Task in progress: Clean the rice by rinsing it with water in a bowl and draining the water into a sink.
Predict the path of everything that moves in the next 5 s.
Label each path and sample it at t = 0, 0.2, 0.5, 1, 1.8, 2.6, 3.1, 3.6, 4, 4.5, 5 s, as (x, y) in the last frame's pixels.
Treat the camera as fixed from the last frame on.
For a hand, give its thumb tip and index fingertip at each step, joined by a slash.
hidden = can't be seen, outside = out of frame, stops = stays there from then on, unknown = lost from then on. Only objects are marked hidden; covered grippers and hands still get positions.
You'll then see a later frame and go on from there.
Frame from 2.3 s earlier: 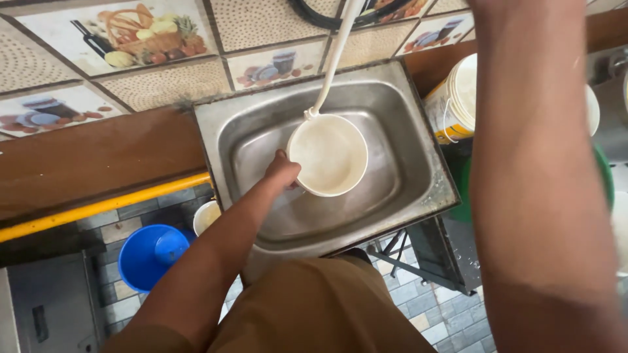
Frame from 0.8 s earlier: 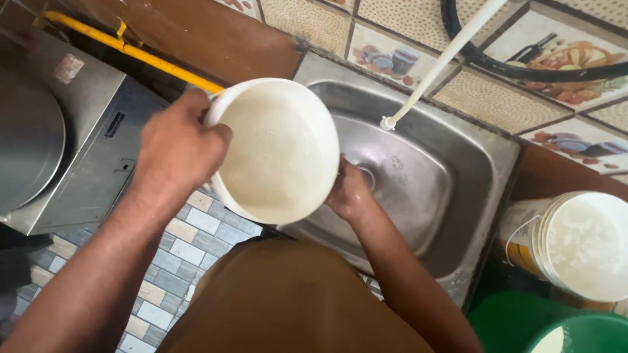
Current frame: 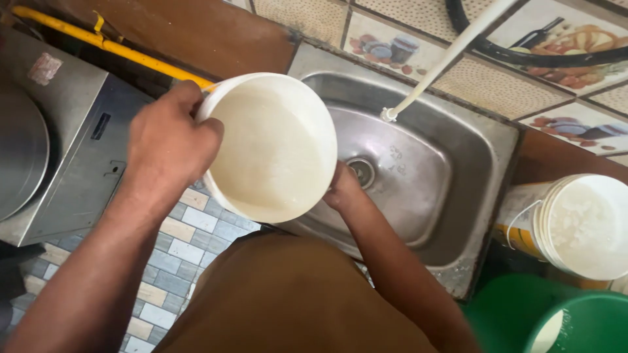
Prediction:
white and yellow plastic bucket of rice: (269, 147) (260, 141) (252, 135) (252, 133) (245, 133) (238, 135) (234, 136) stops
left hand: (209, 122)/(203, 107) (203, 118)/(194, 105) (200, 112)/(191, 97) (210, 113)/(199, 99) (220, 114)/(211, 93) (224, 114)/(216, 95) (229, 114)/(220, 94) (233, 113)/(222, 94) (238, 112)/(224, 95) (244, 112)/(229, 96) (249, 115)/(234, 95)
right hand: (323, 156)/(310, 154) (324, 152)/(313, 147) (307, 146)/(294, 147) (300, 143)/(293, 146) (305, 146)/(293, 146) (307, 150)/(295, 146) (310, 145)/(296, 145) (315, 146)/(303, 146) stops

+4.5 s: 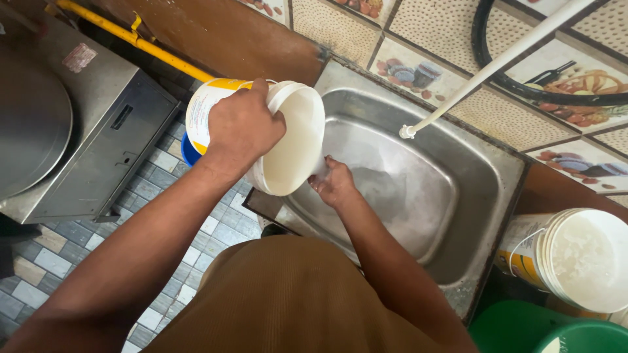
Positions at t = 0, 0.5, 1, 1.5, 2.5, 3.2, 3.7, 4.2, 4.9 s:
left hand: (275, 114)/(262, 98) (279, 117)/(266, 97) (279, 117)/(265, 97) (279, 117)/(265, 99) (283, 117)/(269, 99) (286, 119)/(274, 101) (284, 120)/(279, 99) (288, 122)/(282, 101) (288, 123)/(281, 102)

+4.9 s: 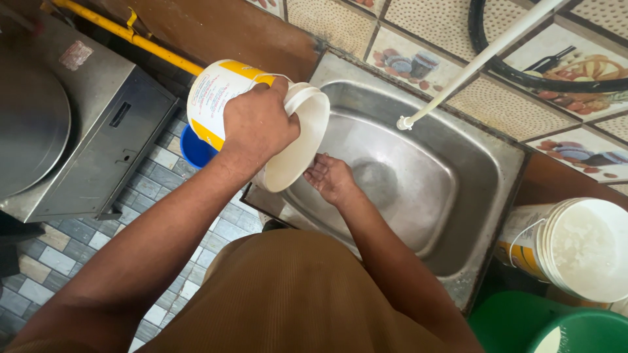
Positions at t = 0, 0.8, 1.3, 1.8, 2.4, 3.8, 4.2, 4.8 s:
left hand: (288, 114)/(281, 93) (288, 120)/(278, 100) (287, 126)/(276, 106) (289, 129)/(278, 111) (291, 129)/(280, 109) (297, 132)/(287, 111) stops

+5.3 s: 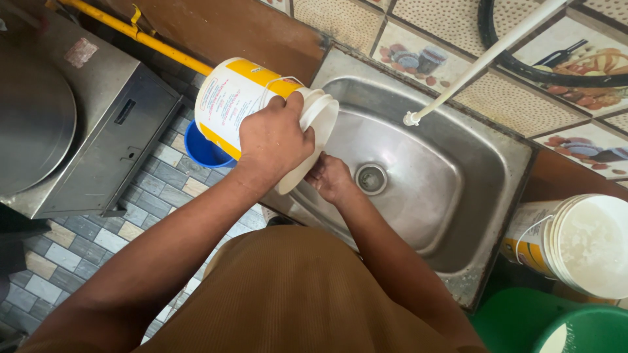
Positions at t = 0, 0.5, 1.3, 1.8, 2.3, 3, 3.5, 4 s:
white and yellow plastic bucket of rice: (266, 120) (266, 120) (264, 119) (263, 119) (264, 118) (266, 119) (310, 131) (368, 179)
left hand: (308, 130)/(296, 109) (308, 131)/(295, 110) (309, 131)/(295, 111) (309, 131)/(297, 111) (309, 130)/(297, 108) (310, 128)/(298, 107) (287, 116)/(271, 97) (335, 163)/(331, 155)
right hand: (323, 153)/(309, 153) (326, 150)/(313, 157) (325, 149)/(321, 162) (325, 150)/(319, 160) (326, 149)/(314, 158) (328, 150)/(322, 162) (375, 151)/(361, 148) (415, 187)/(413, 184)

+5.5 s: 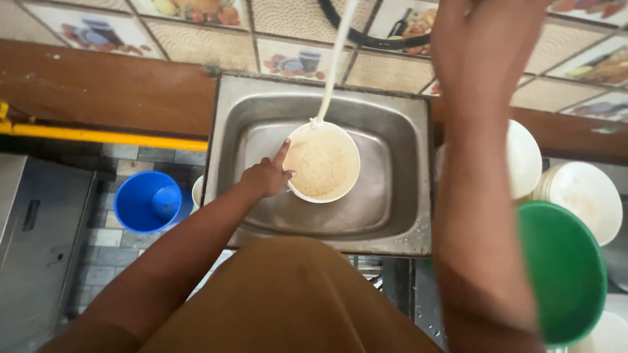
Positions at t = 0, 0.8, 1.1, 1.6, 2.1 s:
white flexible tap hose: (338, 51) (376, 54) (403, 66) (394, 88) (399, 85)
left hand: (295, 174)/(286, 139) (291, 178)/(294, 148) (292, 171)/(292, 154) (308, 192)/(302, 184) (313, 195)/(307, 193)

